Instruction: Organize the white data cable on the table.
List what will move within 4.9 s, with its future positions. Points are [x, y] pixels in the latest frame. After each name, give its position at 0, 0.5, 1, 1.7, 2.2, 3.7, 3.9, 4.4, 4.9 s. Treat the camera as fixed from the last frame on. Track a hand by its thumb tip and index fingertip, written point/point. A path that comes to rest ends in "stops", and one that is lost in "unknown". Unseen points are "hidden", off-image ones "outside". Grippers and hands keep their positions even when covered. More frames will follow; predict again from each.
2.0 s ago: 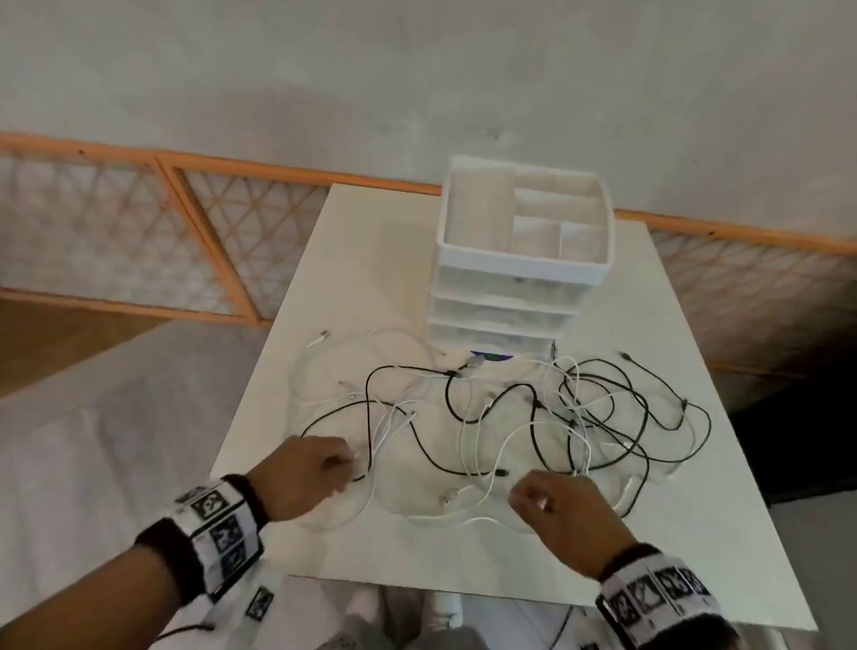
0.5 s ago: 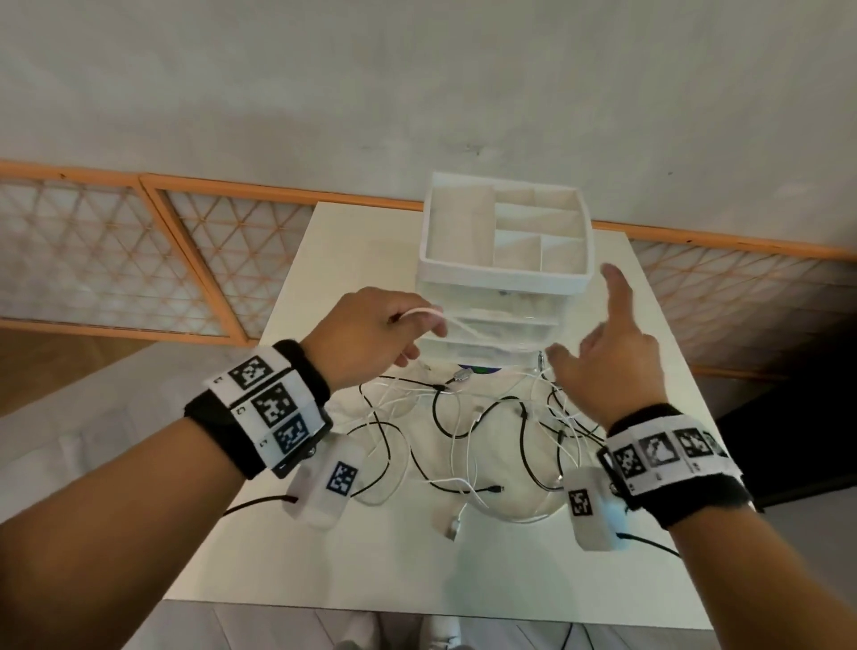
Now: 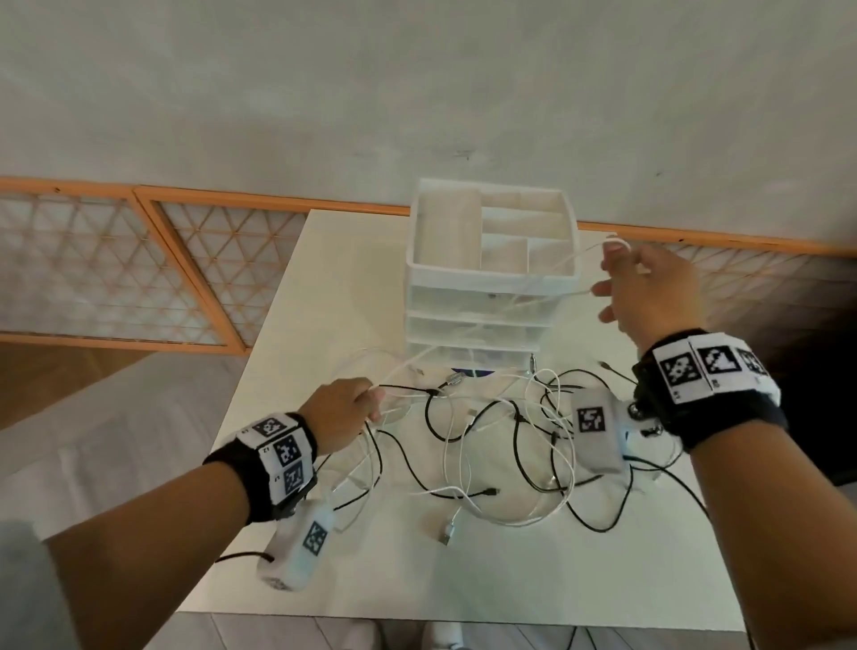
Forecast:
bunch of white data cables: [489, 319] [526, 320] [540, 321] [549, 329] [490, 370] [516, 233] [520, 236] [518, 289] [490, 321]
left hand: [379, 388]/[373, 421] [378, 369]/[372, 407] [452, 324]/[428, 327] [452, 379]/[436, 378] [398, 336]/[384, 370] [421, 358]/[437, 368] [423, 356]/[438, 366] [400, 387]/[415, 394] [429, 367]/[434, 371]
right hand: [611, 235]/[600, 262] [668, 199]/[646, 196] [637, 122]/[587, 177] [726, 133]/[680, 154] [607, 290]/[612, 235] [621, 129]/[686, 54] [609, 246]/[628, 209] [702, 175]/[679, 151] [615, 271]/[613, 281]

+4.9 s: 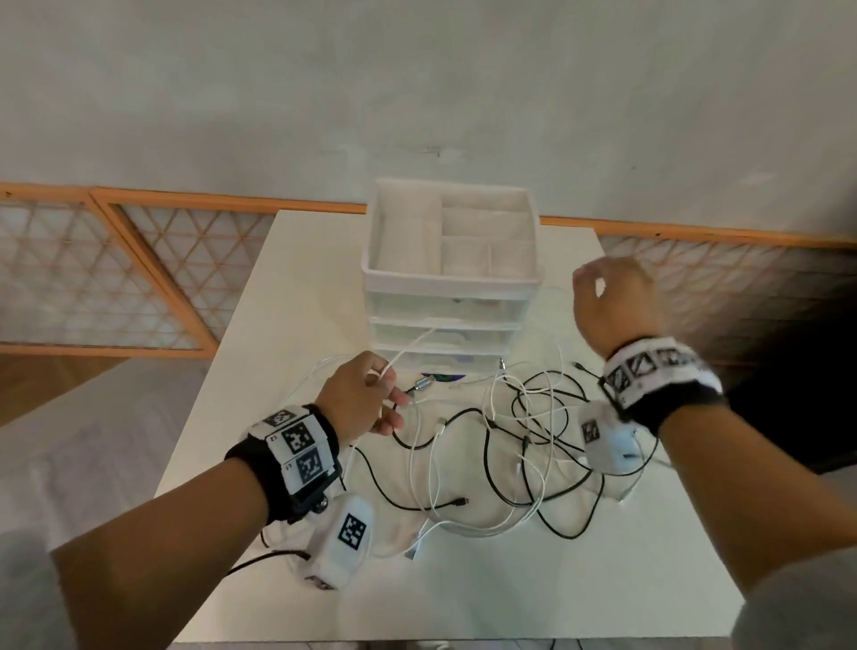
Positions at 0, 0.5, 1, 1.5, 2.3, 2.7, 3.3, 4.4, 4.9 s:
bunch of white data cables: [449, 328] [445, 336] [400, 305] [432, 301] [445, 295] [470, 290] [463, 297] [484, 234] [542, 288]
left hand: [387, 377]/[392, 382] [398, 371]/[412, 398] [330, 299]/[321, 338] [456, 321]/[414, 330] [344, 203]/[358, 247] [421, 336]/[420, 354] [392, 209]/[390, 250] [344, 314]/[359, 330] [506, 359]/[476, 321]
right hand: [578, 273]/[578, 283] [428, 481]/[437, 482] [440, 322]/[446, 335] [441, 230]/[421, 280] [522, 277]/[507, 283] [654, 65]/[639, 52] [558, 261]/[565, 189] [624, 125]/[633, 151] [602, 73]/[561, 132]

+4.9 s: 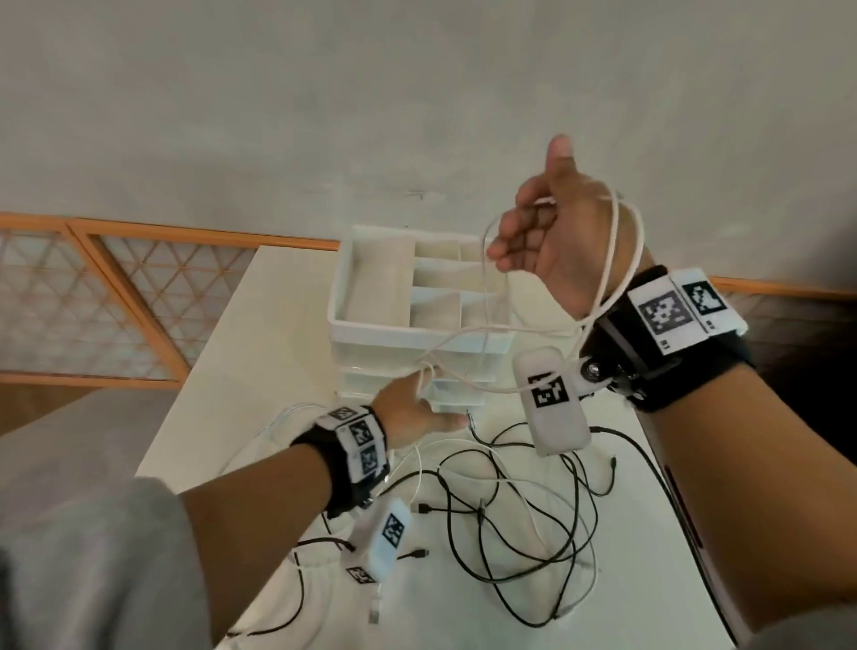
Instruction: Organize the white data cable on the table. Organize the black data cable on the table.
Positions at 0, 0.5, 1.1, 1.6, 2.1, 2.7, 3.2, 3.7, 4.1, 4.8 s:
bunch of white data cables: [509, 348] [467, 357] [441, 356] [419, 457] [387, 465] [378, 429] [390, 468] [385, 371] [366, 389] [430, 409]
left hand: [473, 419]/[446, 374] [348, 475]/[332, 480] [338, 366]/[350, 406] [376, 452]/[378, 473] [309, 505]/[323, 514] [328, 422]/[347, 442] [383, 429]/[385, 465] [313, 371]/[342, 393] [231, 349]/[226, 391] [330, 402]/[330, 442]
right hand: [562, 143]/[523, 198] [595, 230]/[590, 241] [563, 356]/[556, 312] [452, 460]/[468, 477] [388, 589]/[363, 571] [457, 414]/[445, 412] [380, 475]/[389, 458] [407, 398]/[407, 429] [498, 406]/[502, 425] [554, 348]/[535, 299]

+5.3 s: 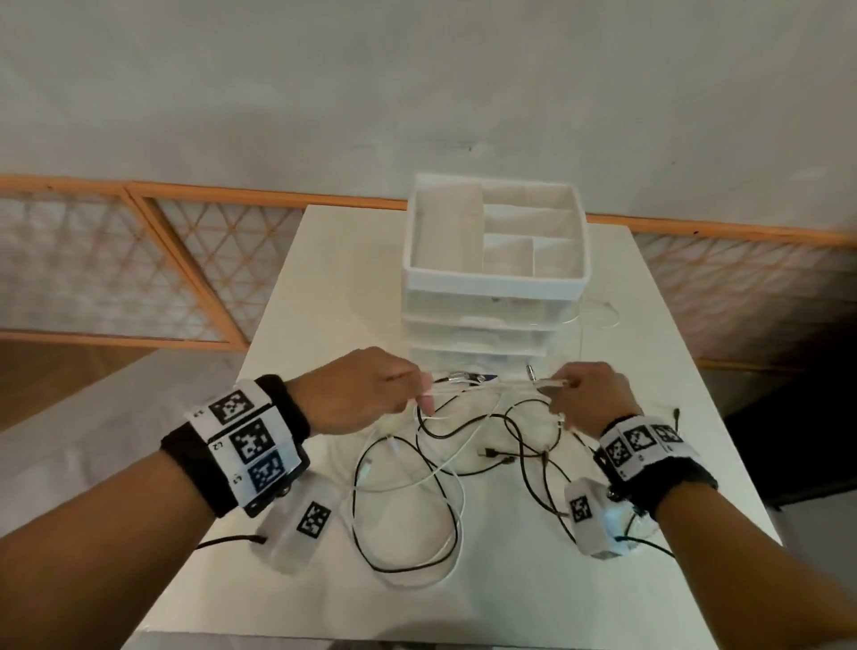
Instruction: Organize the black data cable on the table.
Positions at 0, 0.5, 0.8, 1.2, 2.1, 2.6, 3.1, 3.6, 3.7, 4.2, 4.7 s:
bunch of white data cables: [485, 385] [450, 402] [431, 370] [469, 334] [458, 331] [503, 345] [516, 356] [515, 356] [520, 356] [498, 364] [489, 395]
left hand: [432, 375]/[433, 412] [383, 409]/[372, 427] [391, 378]/[392, 401] [369, 327]/[367, 353] [430, 300]/[437, 324] [413, 342]/[421, 362] [470, 339]/[480, 359] [464, 349]/[474, 357] [464, 354]/[474, 366] [421, 342]/[425, 365] [389, 423]/[382, 445]
right hand: [542, 386]/[545, 397] [431, 498]/[414, 470] [446, 347]/[445, 351] [629, 270]/[633, 276] [452, 374]/[445, 347] [577, 351]/[569, 346] [541, 331]/[529, 331] [557, 317]/[541, 315] [573, 302]/[556, 296] [545, 410]/[538, 353] [574, 357]/[583, 352]

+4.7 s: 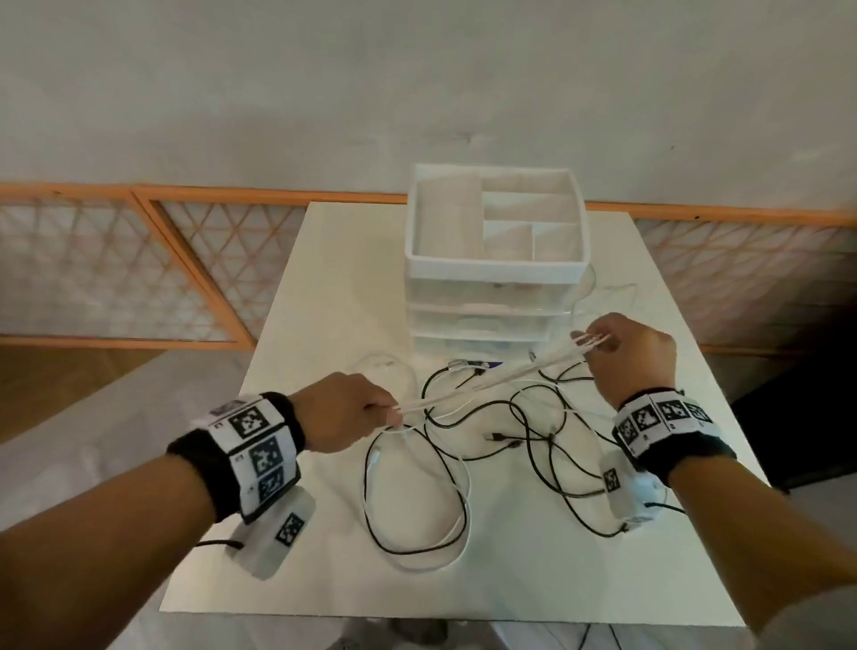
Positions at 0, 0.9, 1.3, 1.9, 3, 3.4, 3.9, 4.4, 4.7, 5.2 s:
bunch of white data cables: [493, 378] [453, 375] [464, 344] [497, 359] [514, 346] [468, 340] [471, 364] [475, 400] [490, 391] [439, 350]
left hand: [396, 406]/[390, 428] [434, 349]/[429, 373] [376, 311]/[374, 328] [398, 344]/[403, 358] [392, 310]/[403, 339] [437, 327]/[445, 356] [454, 338]/[455, 383] [381, 426]/[394, 434] [376, 412]/[395, 420] [412, 358]/[416, 390]
right hand: [576, 339]/[584, 334] [471, 327]/[448, 320] [542, 287]/[510, 263] [587, 318]/[571, 263] [613, 269]/[603, 241] [466, 369]/[467, 336] [449, 400]/[446, 367] [540, 409]/[546, 351] [478, 504]/[438, 489] [464, 339]/[461, 336]

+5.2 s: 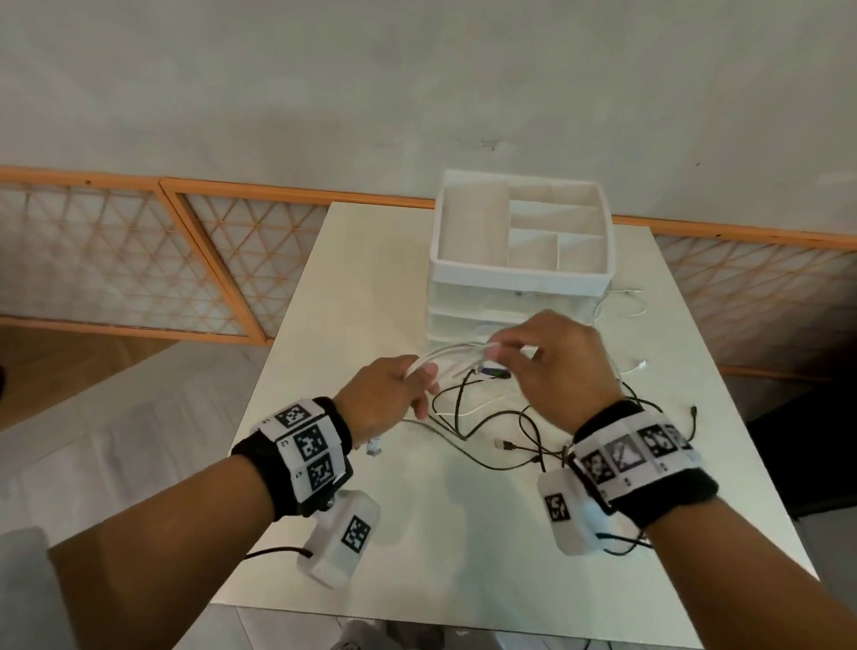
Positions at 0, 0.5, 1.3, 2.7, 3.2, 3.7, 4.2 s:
bunch of white data cables: [462, 355] [480, 346] [480, 336] [502, 339] [561, 351] [540, 366] [548, 360]
left hand: [434, 361]/[436, 393] [414, 356]/[426, 375] [425, 337]/[427, 354] [378, 283]/[374, 316] [517, 329]/[514, 366] [407, 349]/[405, 373] [430, 306]/[420, 347]
right hand: [488, 345]/[485, 343] [533, 304]/[530, 296] [502, 303]/[495, 293] [653, 231]/[657, 245] [651, 190]/[631, 163] [683, 202]/[721, 158] [693, 108]/[682, 131]

